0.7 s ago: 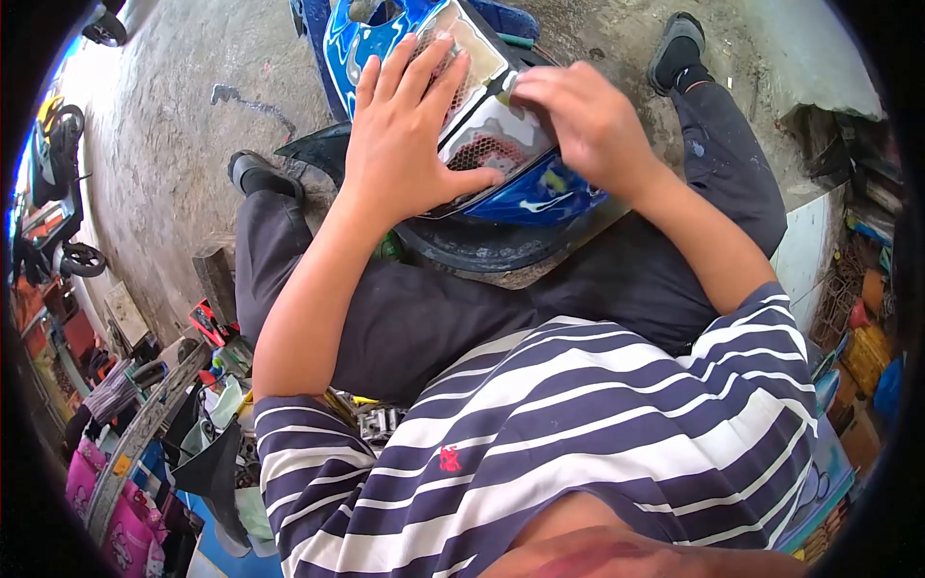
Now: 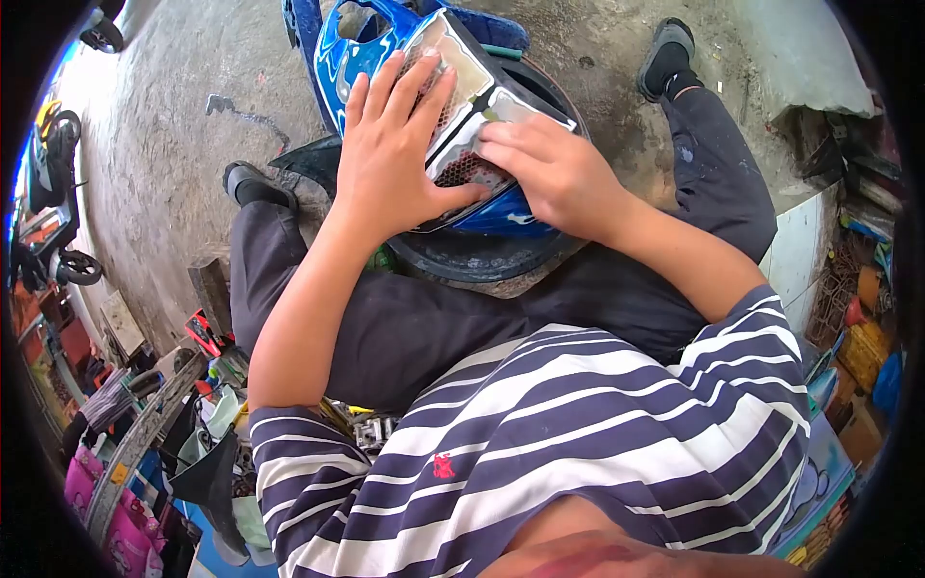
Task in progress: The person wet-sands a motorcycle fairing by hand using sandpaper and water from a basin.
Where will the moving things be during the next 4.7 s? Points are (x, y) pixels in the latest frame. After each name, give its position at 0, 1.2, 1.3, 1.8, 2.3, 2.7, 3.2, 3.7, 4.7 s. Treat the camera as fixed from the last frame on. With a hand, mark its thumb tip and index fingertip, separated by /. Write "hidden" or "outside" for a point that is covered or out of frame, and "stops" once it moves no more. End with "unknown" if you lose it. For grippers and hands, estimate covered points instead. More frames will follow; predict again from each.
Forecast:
small piece of grey sandpaper: (480, 143) (500, 106) (500, 105) (499, 108) (508, 101) (494, 126) (491, 134) (503, 106) (496, 102)
right hand: (517, 166)/(484, 149) (523, 143)/(501, 119) (525, 140)/(504, 116) (522, 149)/(499, 127) (533, 125)/(513, 102) (524, 155)/(499, 137) (520, 160)/(494, 137) (534, 136)/(507, 109) (521, 141)/(496, 117)

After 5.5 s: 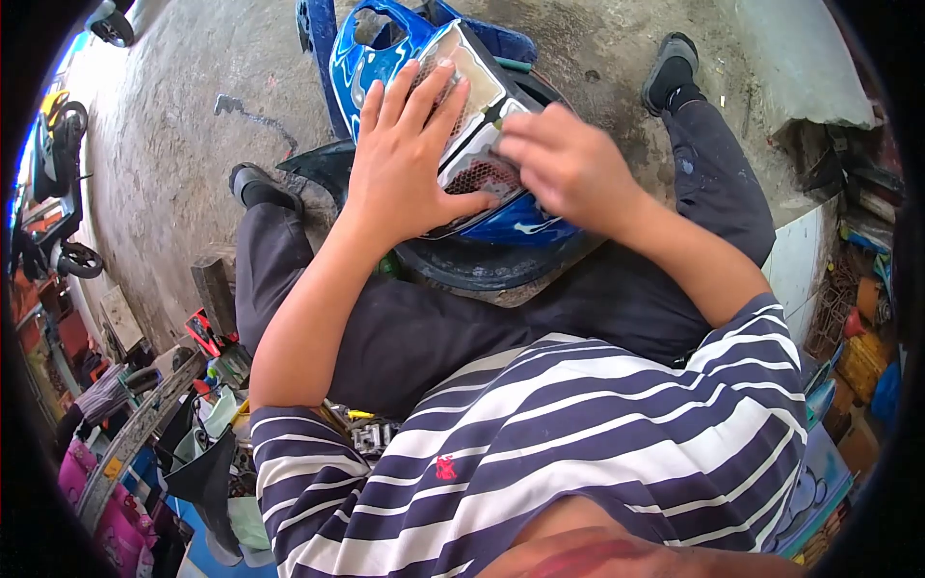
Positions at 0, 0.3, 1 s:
small piece of grey sandpaper: (499, 144) (498, 144) (512, 116)
right hand: (524, 162)/(503, 142) (526, 162)/(502, 138) (535, 152)/(516, 122)

